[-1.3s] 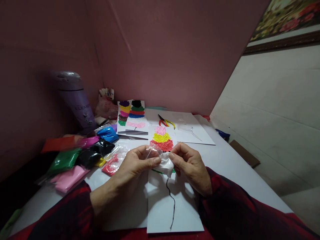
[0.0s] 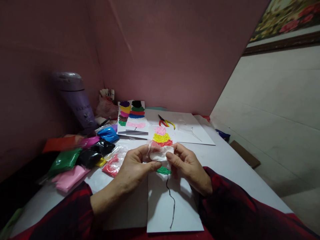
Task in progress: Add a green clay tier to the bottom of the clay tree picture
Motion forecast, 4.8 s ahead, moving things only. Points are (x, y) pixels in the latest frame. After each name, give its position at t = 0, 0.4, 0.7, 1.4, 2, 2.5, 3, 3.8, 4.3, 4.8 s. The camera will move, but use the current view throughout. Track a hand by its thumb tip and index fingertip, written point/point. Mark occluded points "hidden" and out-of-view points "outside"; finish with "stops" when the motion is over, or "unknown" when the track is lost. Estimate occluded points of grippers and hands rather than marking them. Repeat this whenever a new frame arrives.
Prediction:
clear plastic bag of white clay: (161, 155) (160, 157) (159, 158) (163, 155) (162, 156) (160, 158) (160, 156) (160, 159) (162, 163) (163, 164)
left hand: (164, 164)/(162, 150) (163, 164)/(163, 156) (162, 165)/(163, 163) (161, 149)/(164, 157) (167, 166)/(165, 158) (164, 165)/(164, 166) (166, 162)/(158, 165) (165, 157)/(162, 159) (166, 161)/(164, 163) (166, 161)/(160, 172)
right hand: (167, 152)/(169, 157) (164, 155)/(169, 160) (165, 156)/(169, 161) (166, 157)/(172, 157) (164, 156)/(167, 157) (164, 158)/(169, 162) (166, 156)/(170, 159) (164, 155)/(166, 164) (166, 160)/(169, 169) (167, 159)/(170, 169)

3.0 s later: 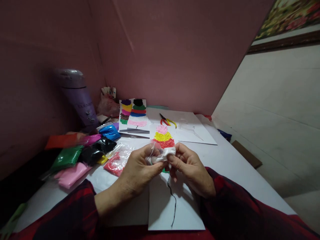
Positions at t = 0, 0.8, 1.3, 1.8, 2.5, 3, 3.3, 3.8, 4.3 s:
clear plastic bag of white clay: (162, 155) (162, 158) (164, 161) (164, 162) (163, 158) (165, 162) (164, 158) stops
left hand: (167, 161)/(160, 163) (167, 156)/(164, 157) (167, 160)/(166, 161) (168, 160)/(162, 170) (169, 161)/(169, 158) (167, 161)/(164, 169) (172, 162)/(163, 166) (172, 169)/(171, 157) (171, 168)/(169, 159)
right hand: (168, 154)/(172, 158) (166, 154)/(168, 162) (168, 159)/(171, 168) (168, 158)/(171, 168) (170, 154)/(173, 163) (169, 155)/(170, 165) (171, 151)/(174, 160) stops

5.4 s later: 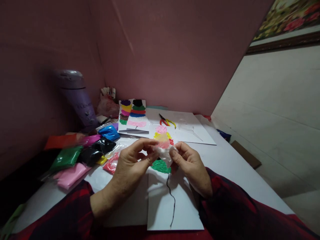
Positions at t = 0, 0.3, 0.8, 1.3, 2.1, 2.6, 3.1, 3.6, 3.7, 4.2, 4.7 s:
clear plastic bag of white clay: (164, 151) (165, 154) (165, 158) (160, 159) (159, 160) (160, 159) (160, 161) (159, 155) (159, 155) (159, 157) (158, 159)
left hand: (160, 152)/(158, 144) (158, 157)/(163, 157) (166, 165)/(167, 149) (163, 161)/(173, 150) (164, 161)/(161, 158) (164, 160)/(163, 157) (164, 160)/(165, 155) (159, 157)/(161, 150) (158, 157)/(160, 150) (159, 160)/(162, 155) (160, 164)/(165, 159)
right hand: (169, 149)/(171, 156) (173, 155)/(173, 138) (172, 156)/(173, 158) (170, 158)/(166, 150) (167, 160)/(165, 151) (168, 159)/(169, 151) (165, 161)/(165, 156) (168, 155)/(170, 158) (167, 156)/(169, 158) (166, 160)/(165, 152) (164, 161)/(165, 157)

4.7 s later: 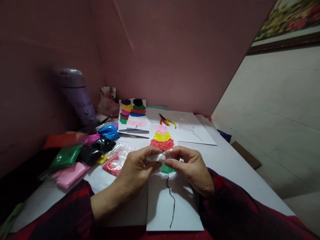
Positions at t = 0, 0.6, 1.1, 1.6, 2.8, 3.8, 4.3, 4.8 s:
left hand: (160, 163)/(165, 159) (162, 162)/(164, 158) (161, 160)/(162, 152) (159, 158)/(161, 154) (164, 163)/(164, 163) (167, 161)/(165, 165) (166, 160)/(167, 160) (167, 163)/(166, 163)
right hand: (164, 161)/(165, 156) (165, 160)/(164, 155) (165, 160)/(162, 152) (167, 160)/(163, 150) (168, 159)/(165, 157) (164, 164)/(162, 154) (164, 164)/(163, 164) (165, 165)/(162, 157)

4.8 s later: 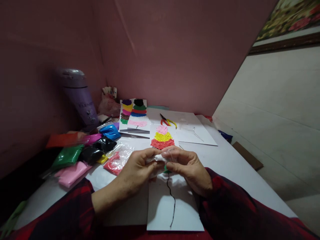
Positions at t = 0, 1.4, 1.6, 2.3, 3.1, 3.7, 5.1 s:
clear plastic bag of white clay: (161, 159) (164, 161) (164, 159) (159, 164) (161, 165) (164, 165) (165, 163)
left hand: (167, 163)/(166, 163) (163, 160)/(170, 152) (164, 160)/(169, 152) (165, 160)/(169, 158) (167, 160)/(169, 166) (168, 158)/(172, 160) (168, 157)/(169, 160)
right hand: (166, 165)/(163, 157) (167, 158)/(166, 160) (170, 155)/(169, 155) (168, 162)/(166, 158) (169, 163)/(166, 157) (174, 164)/(168, 154) (168, 167)/(164, 154)

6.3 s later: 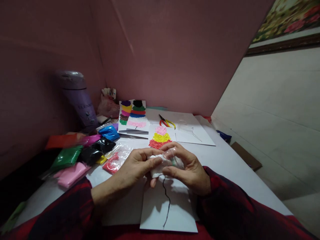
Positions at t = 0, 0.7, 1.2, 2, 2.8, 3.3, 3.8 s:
clear plastic bag of white clay: (166, 163) (162, 162) (161, 165) (159, 164) (161, 168) (162, 165) (161, 158)
left hand: (164, 158)/(168, 160) (160, 153)/(160, 161) (162, 156)/(160, 163) (161, 158)/(161, 163) (166, 163)/(164, 170) (167, 164)/(166, 160) (164, 166)/(162, 171)
right hand: (163, 169)/(164, 161) (173, 156)/(165, 150) (167, 168)/(161, 157) (161, 165)/(157, 161) (164, 165)/(162, 161) (163, 163)/(160, 161) (167, 162)/(161, 159)

